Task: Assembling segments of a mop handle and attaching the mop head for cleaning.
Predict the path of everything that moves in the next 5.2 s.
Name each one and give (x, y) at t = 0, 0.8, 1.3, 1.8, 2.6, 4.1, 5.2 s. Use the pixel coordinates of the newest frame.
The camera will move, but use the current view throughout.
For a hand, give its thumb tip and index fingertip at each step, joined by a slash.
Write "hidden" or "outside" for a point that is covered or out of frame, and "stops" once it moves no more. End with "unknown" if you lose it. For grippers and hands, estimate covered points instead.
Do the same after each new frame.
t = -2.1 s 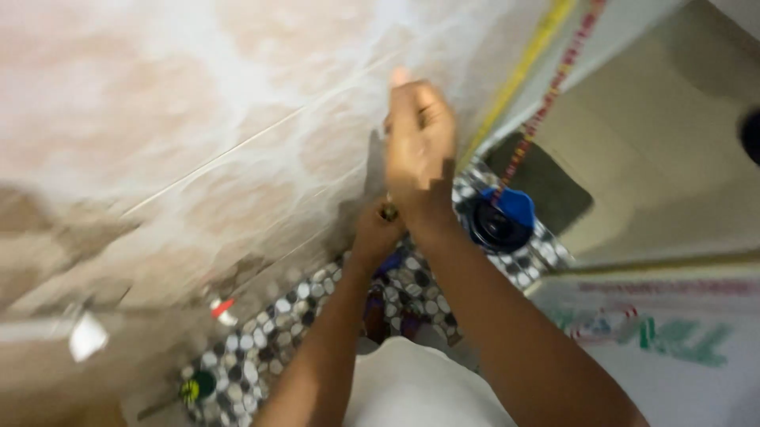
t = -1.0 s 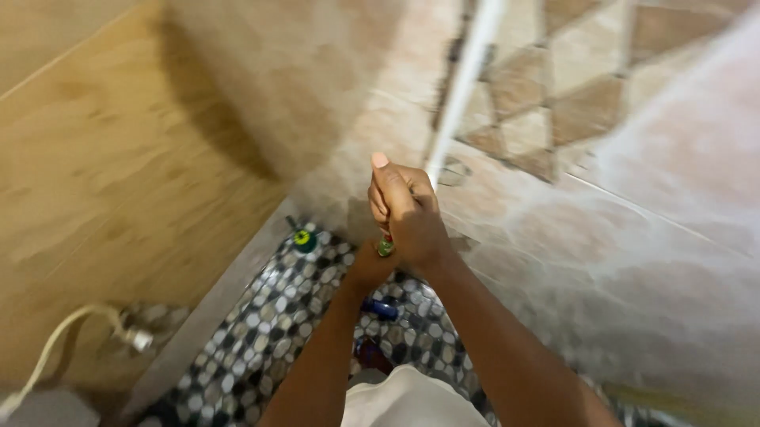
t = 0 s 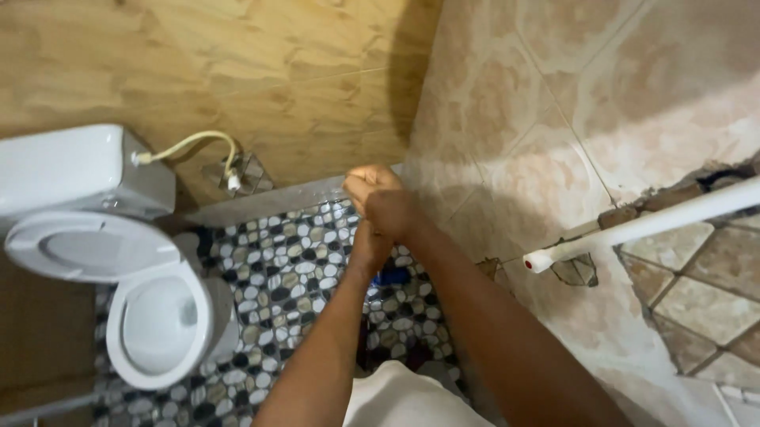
green-handled scrub broom with blue head: (380, 243) (416, 287) (446, 294) (465, 288) (473, 408) outside outside
left hand: (394, 223)/(397, 212) (426, 270)/(418, 271) (446, 262)/(443, 270) (474, 271)/(467, 263) (478, 370)/(463, 361) outside outside
right hand: (345, 187)/(363, 202) (396, 255)/(416, 273) (439, 254)/(461, 285) (465, 261)/(484, 287) (491, 418)/outside outside outside

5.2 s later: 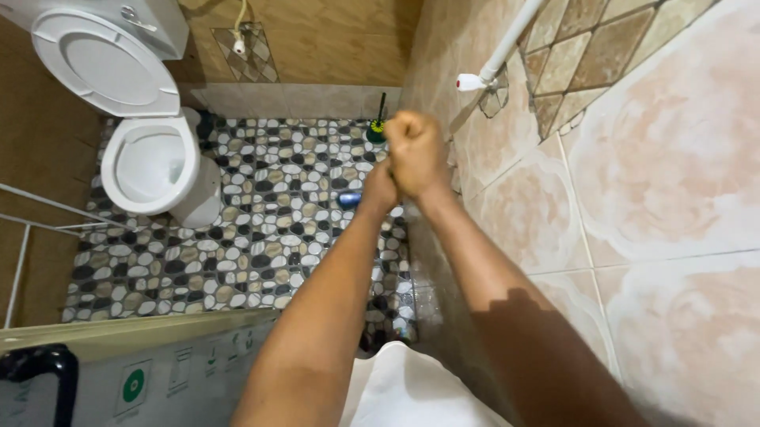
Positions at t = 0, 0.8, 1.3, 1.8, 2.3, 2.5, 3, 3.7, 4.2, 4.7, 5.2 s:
green-handled scrub broom with blue head: (378, 190) (361, 177) (322, 170) (238, 131) (207, 101) (197, 79) (221, 80) (118, 128) (41, 147) (16, 171) (8, 166)
left hand: (408, 169)/(406, 164) (384, 178)/(381, 171) (349, 164)/(344, 185) (280, 129)/(278, 119) (236, 96)/(243, 99) (231, 71)/(222, 68) (248, 89)/(249, 99) (161, 112)/(156, 116) (79, 137)/(93, 150) (49, 166)/(55, 175) (10, 164)/(18, 177)
right hand: (389, 123)/(399, 148) (351, 137)/(365, 157) (278, 99)/(293, 121) (219, 93)/(235, 108) (129, 33)/(154, 47) (136, 13)/(167, 23) (169, 27)/(188, 35) (50, 82)/(76, 81) outside outside outside

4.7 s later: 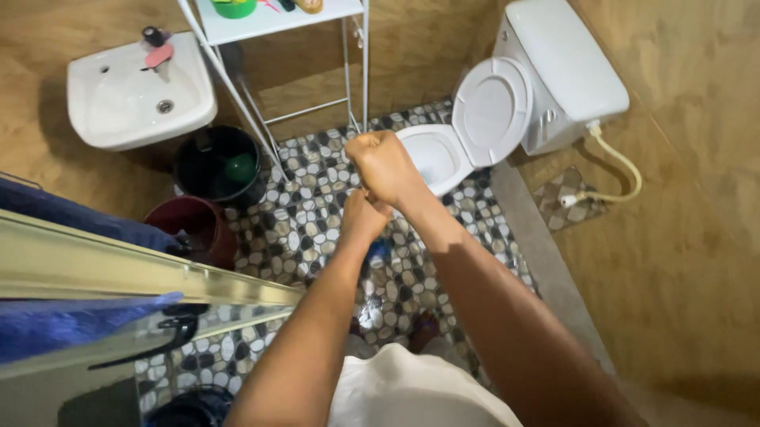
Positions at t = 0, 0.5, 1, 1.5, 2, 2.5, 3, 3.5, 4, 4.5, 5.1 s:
green-handled scrub broom with blue head: (373, 204) (374, 206) (332, 214) (289, 243) (219, 339) (212, 329) (166, 374) (238, 345) (300, 399) (355, 420) outside
left hand: (389, 199)/(383, 200) (380, 179)/(372, 181) (346, 203)/(341, 213) (318, 225)/(316, 219) (239, 305)/(240, 310) (241, 289)/(250, 304) (184, 334)/(191, 337) (238, 320)/(250, 326) (273, 391)/(282, 398) (330, 414)/(344, 393) outside
right hand: (352, 149)/(361, 172) (336, 132)/(355, 154) (287, 161)/(301, 181) (194, 150)/(239, 199) (92, 330)/(155, 345) (24, 356)/(112, 358) outside/(82, 411) (58, 419)/(145, 367) outside outside outside

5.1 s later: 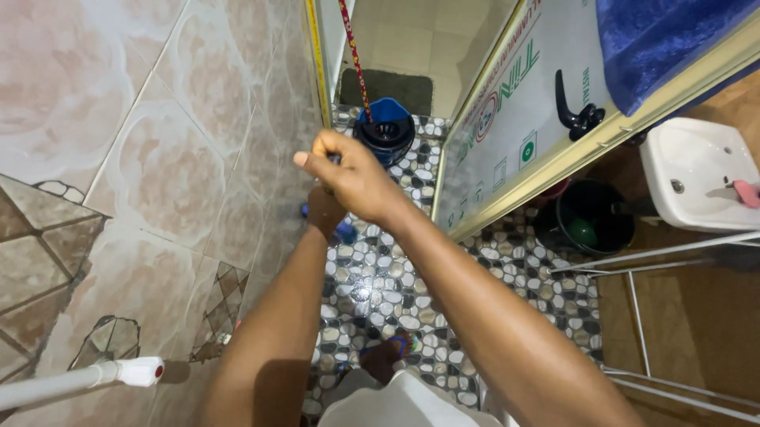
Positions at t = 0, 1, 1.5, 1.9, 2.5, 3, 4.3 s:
green-handled scrub broom with blue head: (329, 193) (335, 78) (356, 42) (343, 14) (341, 5) outside outside
left hand: (351, 184)/(346, 181) (366, 82)/(359, 82) (367, 62)/(363, 79) (362, 33)/(358, 29) (358, 31)/(350, 40) (370, 17)/(365, 36) outside/(447, 2)
right hand: (299, 158)/(327, 170) (323, 33)/(345, 44) outside outside outside outside outside

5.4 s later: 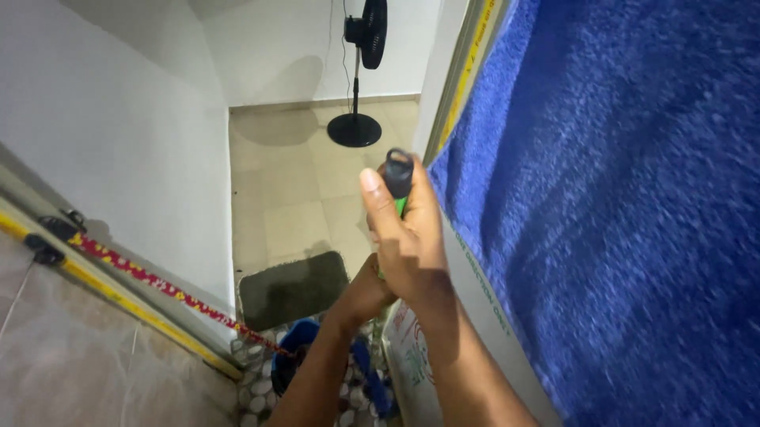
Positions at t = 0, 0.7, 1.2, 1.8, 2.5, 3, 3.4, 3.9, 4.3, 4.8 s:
green-handled scrub broom with blue head: (381, 273) (368, 165) (315, 144) (287, 158) (282, 163) (270, 166) (259, 184) (258, 176) (250, 155) (247, 148)
left hand: (413, 272)/(417, 265) (392, 154)/(392, 151) (329, 117)/(331, 116) (282, 131)/(289, 131) (282, 135)/(277, 134) (252, 135)/(252, 138) (227, 137)/(225, 152) (216, 127)/(223, 152) (222, 137)/(233, 154) (234, 143)/(233, 168)
right hand: (366, 178)/(372, 190) (333, 37)/(346, 53) (284, 46)/(311, 74) (240, 75)/(263, 92) (250, 104)/(254, 102) (233, 98)/(234, 88) (227, 108)/(230, 98) (221, 104)/(226, 96) (213, 100)/(219, 98) (219, 101)/(226, 90)

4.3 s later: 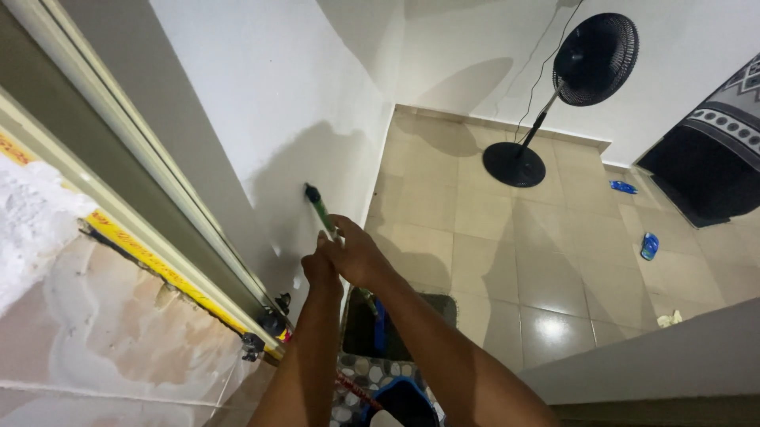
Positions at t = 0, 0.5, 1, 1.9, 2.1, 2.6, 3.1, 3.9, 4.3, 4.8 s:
green-handled scrub broom with blue head: (344, 255) (344, 253) (317, 261) stops
mop with red patterned handle: (344, 380) (344, 380) (305, 353) (346, 413) outside outside outside outside outside hidden
blue and black mop bucket: (399, 406) (399, 406) (399, 406) (391, 426) outside outside outside outside outside outside
left hand: (320, 234)/(326, 248) (331, 243)/(321, 261) (362, 276)/(365, 272) (370, 364)/(363, 365) (381, 384)/(376, 379) outside/(374, 424) outside outside outside outside
right hand: (320, 238)/(330, 218) (329, 216)/(343, 192) (299, 343)/(287, 312) (336, 350)/(343, 339) (315, 375)/(330, 373) outside outside outside unknown

